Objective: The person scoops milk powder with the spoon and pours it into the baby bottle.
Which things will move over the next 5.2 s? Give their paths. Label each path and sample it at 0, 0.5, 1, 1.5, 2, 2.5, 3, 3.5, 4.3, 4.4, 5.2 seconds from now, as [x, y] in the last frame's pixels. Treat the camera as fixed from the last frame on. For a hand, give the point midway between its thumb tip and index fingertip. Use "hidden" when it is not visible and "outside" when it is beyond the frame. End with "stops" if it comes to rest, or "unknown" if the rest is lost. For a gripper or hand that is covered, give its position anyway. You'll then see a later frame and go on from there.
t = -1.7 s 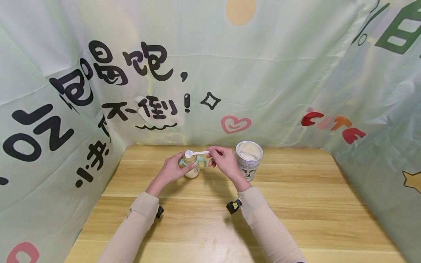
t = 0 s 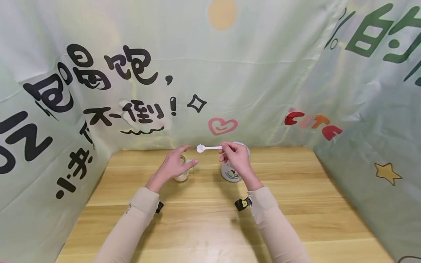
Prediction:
small white plastic measuring spoon: [209, 148] [219, 147] [227, 146] [234, 146] [240, 148] [241, 151] [240, 153] [237, 155] stops
left hand: [197, 153] [204, 152] [215, 153] [223, 153] [229, 153] [232, 152] stops
right hand: [224, 145] [234, 144] [243, 144] [250, 144] [256, 146] [255, 148] [249, 149] [244, 153] stops

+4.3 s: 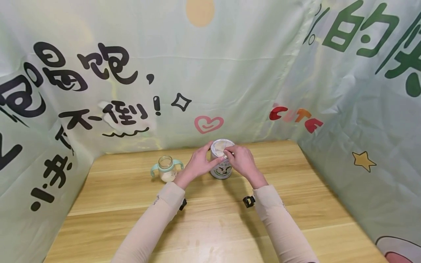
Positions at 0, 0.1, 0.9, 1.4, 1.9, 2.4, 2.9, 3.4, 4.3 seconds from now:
small white plastic measuring spoon: [224, 152] [224, 152] [225, 153] [225, 153] [227, 151] [228, 150] [228, 149] [229, 147] [214, 142]
right hand: [228, 152] [228, 152] [229, 149] [230, 149] [233, 147] [238, 145] [243, 146] [244, 145] [229, 138]

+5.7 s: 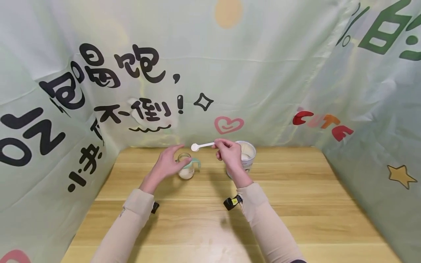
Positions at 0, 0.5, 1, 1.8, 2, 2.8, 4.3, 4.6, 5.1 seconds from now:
small white plastic measuring spoon: [204, 145] [198, 147] [194, 150] [193, 152] stops
left hand: [191, 152] [187, 154] [186, 157] stops
right hand: [217, 141] [211, 143] [206, 146] [204, 148] [204, 149] [203, 152] [203, 154] [203, 154] [206, 151]

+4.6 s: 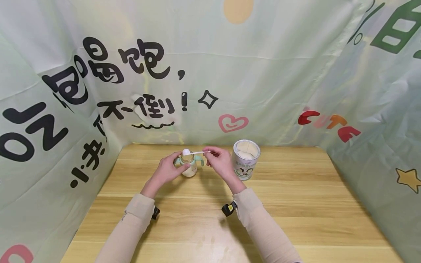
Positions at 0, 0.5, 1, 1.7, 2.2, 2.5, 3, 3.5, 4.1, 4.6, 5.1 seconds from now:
small white plastic measuring spoon: [195, 153] [196, 152] [200, 151] [209, 149] [217, 148] [219, 147] [226, 146] [232, 146] [238, 147] [242, 147] [246, 147]
left hand: [190, 159] [190, 159] [193, 154] [200, 152] [205, 151] [207, 150] [212, 150] [219, 149] [225, 149] [233, 151] [238, 151]
right hand: [207, 153] [209, 150] [213, 146] [223, 145] [231, 144] [234, 143] [241, 143] [248, 143] [254, 144] [258, 144] [263, 145]

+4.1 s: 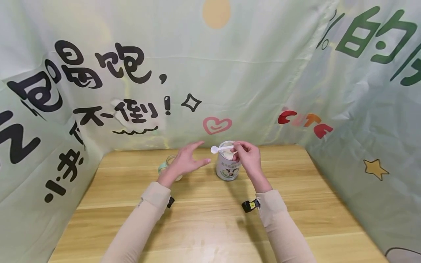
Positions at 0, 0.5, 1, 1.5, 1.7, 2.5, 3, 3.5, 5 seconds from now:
small white plastic measuring spoon: [223, 148] [226, 147] [231, 148] [234, 148] [235, 149] [232, 152] [232, 153] [232, 154] [238, 150]
left hand: [211, 151] [218, 152] [223, 152] [227, 152] stops
right hand: [238, 144] [242, 144] [246, 144] [249, 145] [248, 146] [241, 147] [237, 151] [237, 151] [252, 143]

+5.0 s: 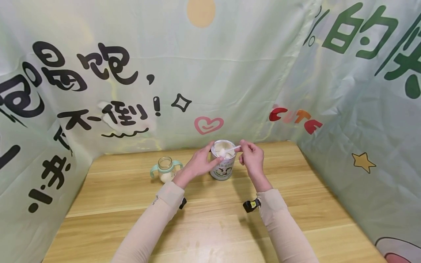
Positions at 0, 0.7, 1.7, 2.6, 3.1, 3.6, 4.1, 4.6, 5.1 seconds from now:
small white plastic measuring spoon: [230, 149] [230, 147] [222, 143] [204, 144] [192, 147] [184, 148] [177, 153] stops
left hand: [221, 149] [221, 149] [207, 145] [187, 148] [176, 151] [170, 156] [166, 162] stops
right hand: [244, 142] [245, 143] [239, 138] [220, 138] [208, 142] [199, 145] [191, 148] [188, 150] [187, 152]

